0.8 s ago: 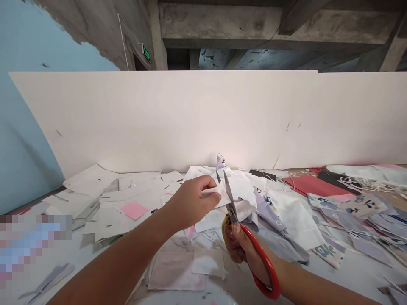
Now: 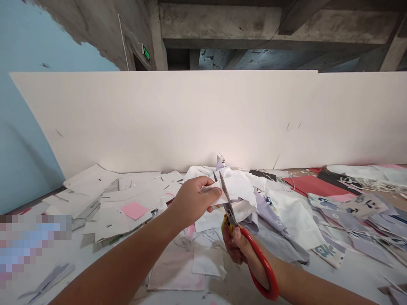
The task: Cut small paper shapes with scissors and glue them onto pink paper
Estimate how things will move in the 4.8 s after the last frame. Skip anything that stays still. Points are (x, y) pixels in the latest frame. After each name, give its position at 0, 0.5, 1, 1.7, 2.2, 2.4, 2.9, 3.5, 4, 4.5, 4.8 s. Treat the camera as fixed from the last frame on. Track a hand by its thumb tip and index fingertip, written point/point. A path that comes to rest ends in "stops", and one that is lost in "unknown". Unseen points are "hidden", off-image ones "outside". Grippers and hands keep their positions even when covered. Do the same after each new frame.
right hand: (232, 226)/(234, 247) (234, 223)/(231, 245) (234, 221)/(234, 245) (231, 220)/(239, 245) (232, 226)/(232, 248) (236, 227)/(222, 245) (233, 228)/(227, 246) (232, 225)/(236, 252) (234, 226)/(234, 252) (237, 225)/(232, 248) (233, 223)/(235, 248)

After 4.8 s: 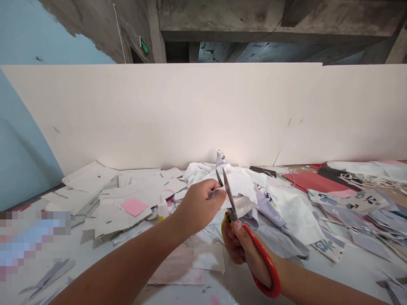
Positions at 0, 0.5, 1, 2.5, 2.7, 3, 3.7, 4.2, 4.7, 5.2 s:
small pale paper piece: (221, 192) (222, 193) (214, 186) (235, 200) (232, 199) (231, 203) (229, 208) (229, 209) stops
left hand: (221, 192)/(216, 201) (222, 191)/(217, 201) (214, 177)/(216, 181) (234, 208)/(231, 208) (230, 199)/(226, 201) (231, 199)/(225, 202) (229, 205)/(227, 210) (228, 206)/(227, 211) (228, 207)/(221, 214) (226, 207)/(222, 216)

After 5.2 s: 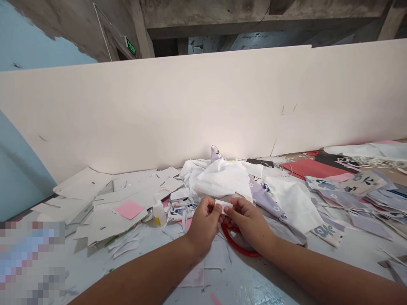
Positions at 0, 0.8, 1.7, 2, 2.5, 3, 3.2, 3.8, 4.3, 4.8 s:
left hand: (221, 202)/(218, 211) (221, 198)/(216, 207) (224, 211)/(220, 214) (225, 210)/(223, 210) (224, 208)/(222, 207) (224, 206)/(223, 206) (223, 207)/(221, 205) (221, 206)/(219, 201) (223, 205)/(219, 204) (226, 204)/(221, 200)
right hand: (224, 204)/(227, 210) (224, 203)/(231, 209) (227, 204)/(229, 207) (226, 204)/(231, 208) (228, 205)/(232, 205) (229, 207)/(228, 198) (229, 206)/(227, 198) (232, 203)/(231, 202) (227, 204)/(228, 205) (226, 197)/(228, 205)

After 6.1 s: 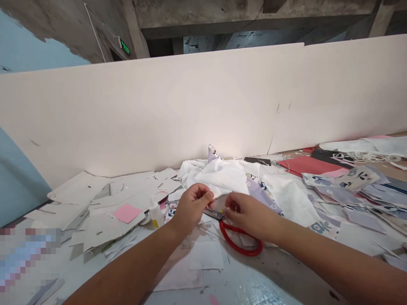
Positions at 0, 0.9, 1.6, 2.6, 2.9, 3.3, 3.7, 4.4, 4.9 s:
red and yellow handled scissors: (231, 227) (245, 188) (253, 186) (258, 186) (258, 185) (261, 183) (255, 186) (254, 189) (257, 185)
small pale paper piece: (212, 199) (212, 191) (229, 197) (230, 199) (230, 200) (226, 198) stops
left hand: (214, 192)/(211, 196) (209, 181)/(204, 185) (226, 200)/(223, 206) (223, 208)/(227, 212) (222, 209)/(226, 212) (222, 202)/(219, 202) (225, 203)/(221, 207) (231, 202)/(224, 205) (222, 195)/(221, 202)
right hand: (227, 214)/(233, 215) (229, 197)/(232, 195) (233, 198)/(241, 194) (234, 201)/(239, 194) (235, 202)/(240, 195) (236, 192)/(241, 194) (228, 200)/(232, 204) (225, 201)/(244, 201) (233, 189)/(243, 191)

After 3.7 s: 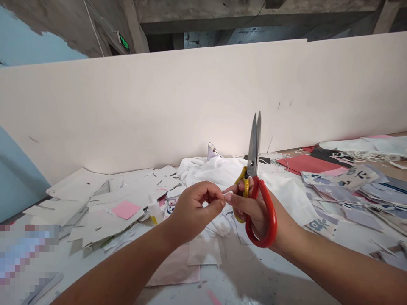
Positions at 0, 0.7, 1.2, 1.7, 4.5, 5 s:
red and yellow handled scissors: (254, 183) (252, 186) (255, 182) (229, 195) (223, 217) (223, 218)
small pale paper piece: (227, 197) (226, 197) (225, 196) (199, 173) (206, 182) (207, 183)
left hand: (223, 200)/(220, 204) (229, 199)/(222, 202) (220, 192)/(219, 199) (197, 169)/(193, 173) (206, 182)/(200, 188) (207, 182)/(201, 188)
right hand: (226, 197)/(231, 201) (223, 198)/(243, 198) (231, 186)/(242, 188) (219, 202)/(227, 200) (226, 224)/(223, 225) unknown

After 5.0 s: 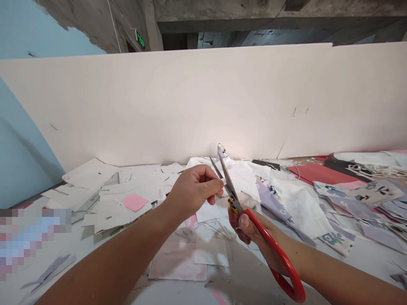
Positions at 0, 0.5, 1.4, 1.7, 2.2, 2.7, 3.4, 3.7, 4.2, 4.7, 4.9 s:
small pale paper piece: (223, 183) (224, 183) (223, 179) (234, 201) (233, 206) (231, 208) (225, 203) (225, 205) (219, 197) (174, 253) (171, 258)
left hand: (223, 182)/(217, 187) (224, 182)/(217, 187) (220, 172)/(220, 182) (230, 191)/(229, 205) (237, 209)/(234, 211) (228, 200)/(226, 204) (221, 209)/(218, 196) (222, 201)/(217, 192) (219, 193)/(215, 195) (173, 243)/(166, 242) (168, 250)/(163, 245)

